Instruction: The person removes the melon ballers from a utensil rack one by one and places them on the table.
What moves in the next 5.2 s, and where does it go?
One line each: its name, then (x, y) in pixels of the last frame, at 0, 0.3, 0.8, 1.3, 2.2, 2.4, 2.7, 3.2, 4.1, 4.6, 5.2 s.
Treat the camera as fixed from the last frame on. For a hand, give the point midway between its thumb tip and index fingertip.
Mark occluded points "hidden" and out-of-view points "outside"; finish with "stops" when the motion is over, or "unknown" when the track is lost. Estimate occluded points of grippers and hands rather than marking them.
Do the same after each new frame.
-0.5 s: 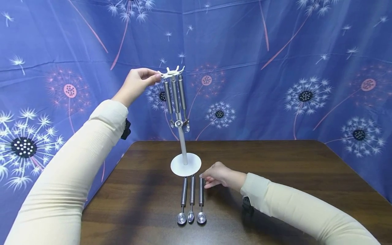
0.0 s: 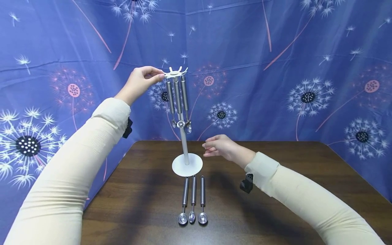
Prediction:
small oval steel melon baller: hidden hidden hidden hidden (189, 95) (191, 94) (192, 92) (198, 91) (206, 108) (207, 120) (207, 138)
right hand: (208, 144) (207, 126) (199, 104) (193, 94) (191, 94) (193, 92) (195, 90) (200, 90) (208, 106) (209, 119) (209, 137)

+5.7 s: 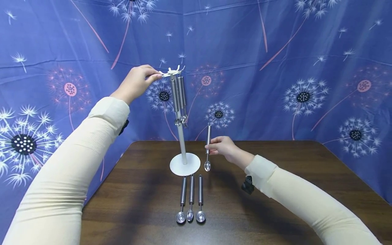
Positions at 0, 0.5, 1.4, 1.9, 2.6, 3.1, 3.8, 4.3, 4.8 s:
small oval steel melon baller: (208, 147) (212, 163) (210, 191) (209, 193) (209, 195) stops
right hand: (211, 146) (215, 162) (213, 190) (212, 192) (212, 192) (212, 192) (214, 183) (211, 152) (204, 132)

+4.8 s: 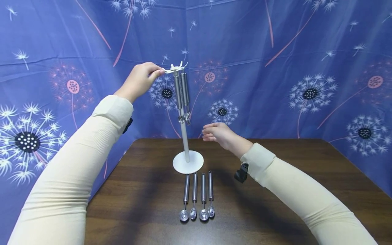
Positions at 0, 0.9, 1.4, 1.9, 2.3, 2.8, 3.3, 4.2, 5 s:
large steel scoop: (187, 98) (187, 98) (187, 98) (186, 97) (188, 94) (193, 92) (200, 99) (208, 120) (213, 137)
right hand: (207, 130) (196, 97) (191, 90) (189, 90) (190, 88) (195, 85) (202, 92) (210, 113) (215, 131)

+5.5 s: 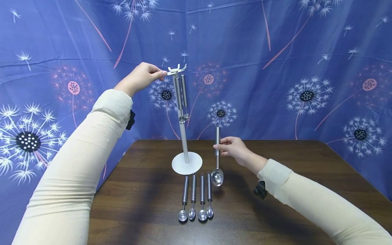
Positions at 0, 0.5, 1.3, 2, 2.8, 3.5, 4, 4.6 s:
large steel scoop: (217, 153) (224, 166) (222, 183) (218, 190) (218, 191) stops
right hand: (219, 146) (226, 157) (224, 175) (221, 183) (221, 184) (222, 181) (222, 167) (214, 145)

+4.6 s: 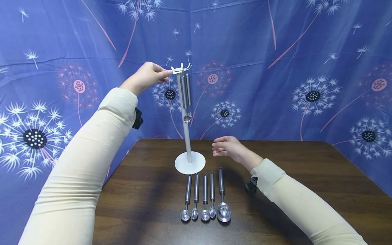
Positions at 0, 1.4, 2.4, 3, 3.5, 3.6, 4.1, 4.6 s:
small round steel melon baller: (189, 95) (189, 95) (195, 92) (203, 101) (209, 113) (210, 114) (215, 122) (219, 127)
right hand: (217, 145) (195, 93) (195, 92) (204, 103) (211, 113) (213, 115) (218, 122) (222, 127)

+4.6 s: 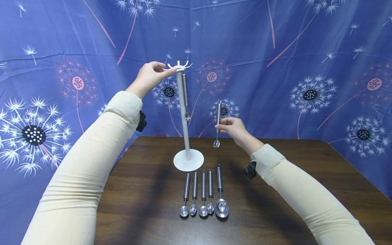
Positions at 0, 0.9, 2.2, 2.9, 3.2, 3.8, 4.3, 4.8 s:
small round steel melon baller: (218, 125) (227, 132) (234, 153) (235, 173) (234, 180) (230, 188) stops
right hand: (220, 125) (230, 132) (236, 154) (238, 172) (237, 179) (234, 189) stops

